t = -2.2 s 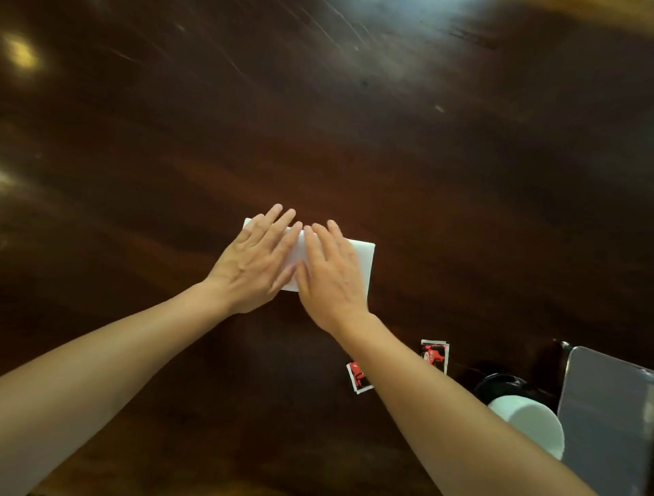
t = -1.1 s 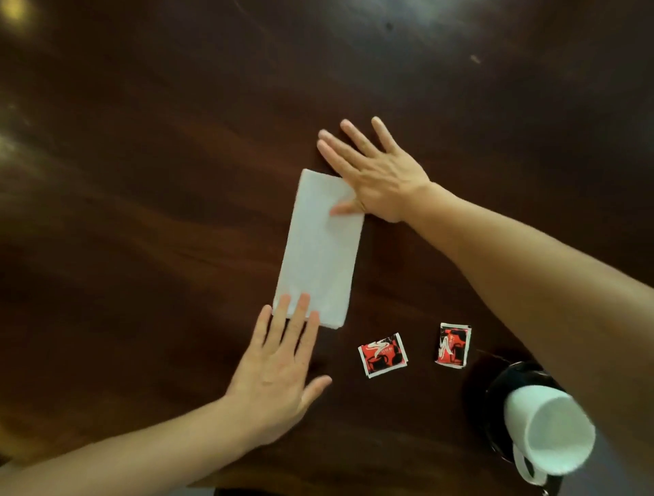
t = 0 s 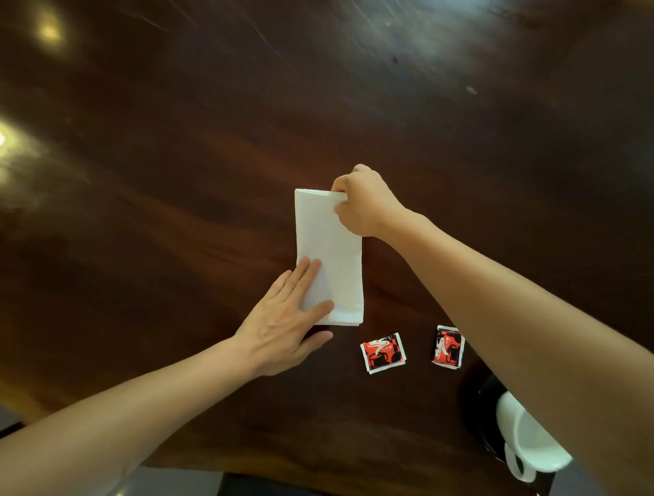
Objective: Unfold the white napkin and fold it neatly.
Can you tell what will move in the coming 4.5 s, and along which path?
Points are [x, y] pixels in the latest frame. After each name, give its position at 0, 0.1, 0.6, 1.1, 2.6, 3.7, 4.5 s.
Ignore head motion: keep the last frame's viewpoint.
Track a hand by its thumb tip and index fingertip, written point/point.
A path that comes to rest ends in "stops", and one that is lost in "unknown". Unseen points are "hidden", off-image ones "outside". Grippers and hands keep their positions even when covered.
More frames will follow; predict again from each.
white cloth napkin: [330, 257] [329, 260] [327, 292] [335, 288] [382, 363] hidden outside
left hand: [331, 330]/[328, 305] [331, 331]/[326, 301] [290, 310]/[298, 295] [320, 301]/[317, 261] [360, 262]/[365, 292] unknown
right hand: [345, 202]/[334, 199] [342, 205]/[332, 203] [356, 311]/[343, 303] [334, 325]/[329, 309] [436, 290]/[404, 322] outside outside

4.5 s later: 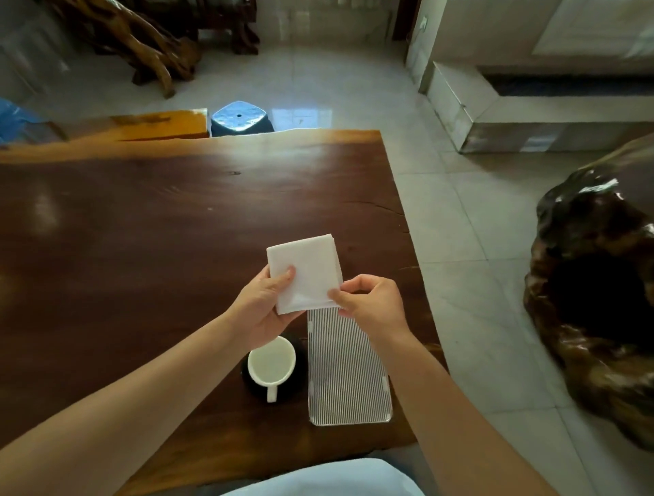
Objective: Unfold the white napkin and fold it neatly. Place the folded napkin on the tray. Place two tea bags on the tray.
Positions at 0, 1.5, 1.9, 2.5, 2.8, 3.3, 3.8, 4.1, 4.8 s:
white cloth napkin: [305, 273] [343, 329] [341, 318] stops
red and black tea bag: [174, 369] [174, 369] [174, 369] [174, 369] [174, 369] [174, 369] [176, 366] [181, 368] [179, 339]
red and black tea bag: [222, 342] [222, 342] [222, 342] [222, 342] [222, 342] [222, 342] [218, 344] [216, 347] [214, 309]
left hand: [298, 269]/[300, 259] [333, 328]/[327, 321] [337, 328]/[329, 305] [330, 322]/[321, 298] [295, 312]/[287, 295] [181, 351]/[180, 342] [175, 369]/[170, 350] [174, 376]/[171, 359] [179, 333]/[179, 334]
right hand: [328, 289]/[335, 291] [356, 337]/[355, 320] [357, 326]/[358, 310] [357, 318]/[359, 304] [328, 302]/[333, 284] [223, 331]/[223, 318] [222, 351]/[219, 328] [222, 349]/[220, 329] [221, 317]/[225, 313]

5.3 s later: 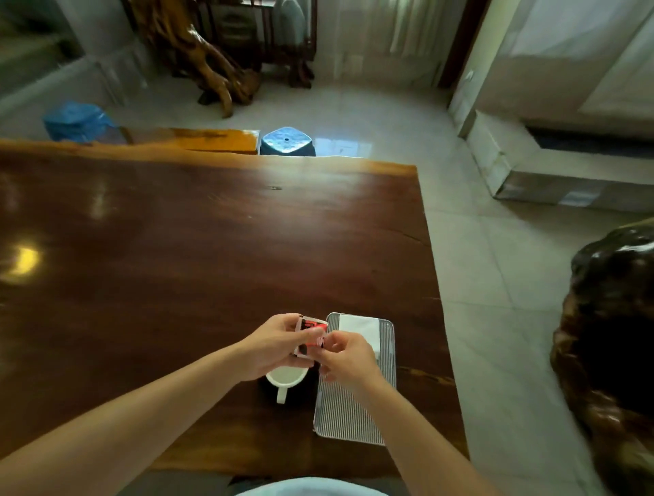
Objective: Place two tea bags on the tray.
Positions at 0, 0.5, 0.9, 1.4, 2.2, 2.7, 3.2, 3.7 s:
red and black tea bag: [310, 335] [350, 378] [346, 375] [339, 392] [344, 391] [344, 389] stops
red and black tea bag: [321, 330] [368, 380] [393, 375] [377, 394] stops
left hand: [321, 329]/[324, 333] [366, 381]/[363, 371] [355, 378]/[359, 376] [343, 396]/[336, 394] [343, 402]/[348, 376] [341, 399]/[348, 369] [347, 398]/[348, 370] [344, 397]/[344, 365]
right hand: [307, 347]/[316, 354] [364, 374]/[360, 374] [397, 374]/[394, 371] [379, 403]/[384, 395] [373, 400]/[368, 382] [375, 403]/[368, 382] [373, 405]/[368, 382] [379, 396]/[378, 384]

